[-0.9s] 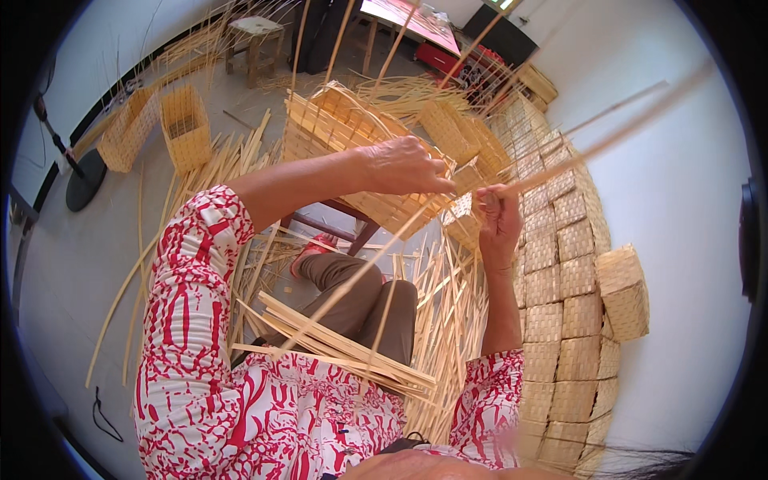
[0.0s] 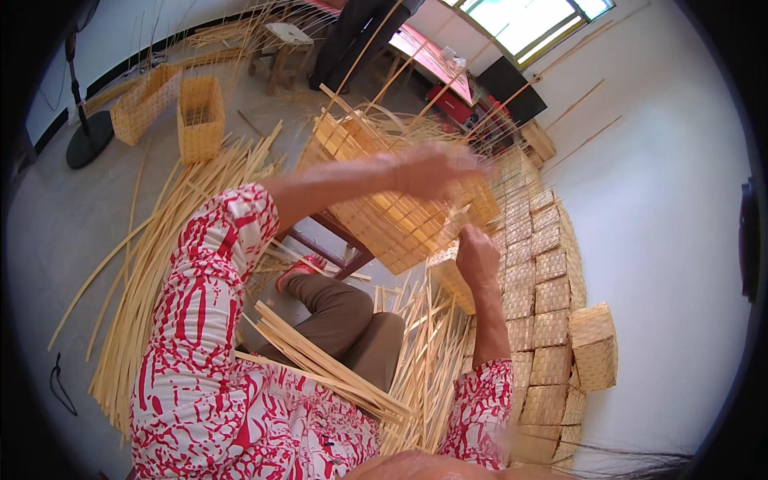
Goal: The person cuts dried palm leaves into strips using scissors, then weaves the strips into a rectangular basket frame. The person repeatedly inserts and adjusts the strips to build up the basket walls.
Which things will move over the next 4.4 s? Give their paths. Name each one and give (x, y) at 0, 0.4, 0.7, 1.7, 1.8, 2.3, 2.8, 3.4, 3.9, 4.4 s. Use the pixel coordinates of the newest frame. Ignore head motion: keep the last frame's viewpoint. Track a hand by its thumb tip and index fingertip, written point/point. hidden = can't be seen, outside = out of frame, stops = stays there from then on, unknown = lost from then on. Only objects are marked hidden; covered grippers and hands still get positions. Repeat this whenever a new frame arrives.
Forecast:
unfinished rectangular woven basket: (382, 198) (398, 200) (401, 202) (397, 197) (395, 195) (396, 195) (379, 201) (357, 181) (368, 211) (374, 224)
left hand: (460, 199)/(489, 173) (383, 109)/(392, 93) (390, 136)/(393, 131) (361, 160)/(382, 136) (362, 161)/(381, 136) (360, 160)/(377, 138) (307, 134)/(306, 120) (361, 253)/(371, 225) (442, 226)/(459, 219) (443, 238)/(442, 232)
right hand: (464, 236)/(466, 236) (478, 245)/(477, 239) (481, 243)/(478, 239) (486, 254)/(489, 251) (486, 252)/(489, 250) (478, 246)/(481, 246) (442, 269)/(437, 267) (400, 195)/(393, 185) (451, 238)/(434, 223) (457, 250)/(432, 232)

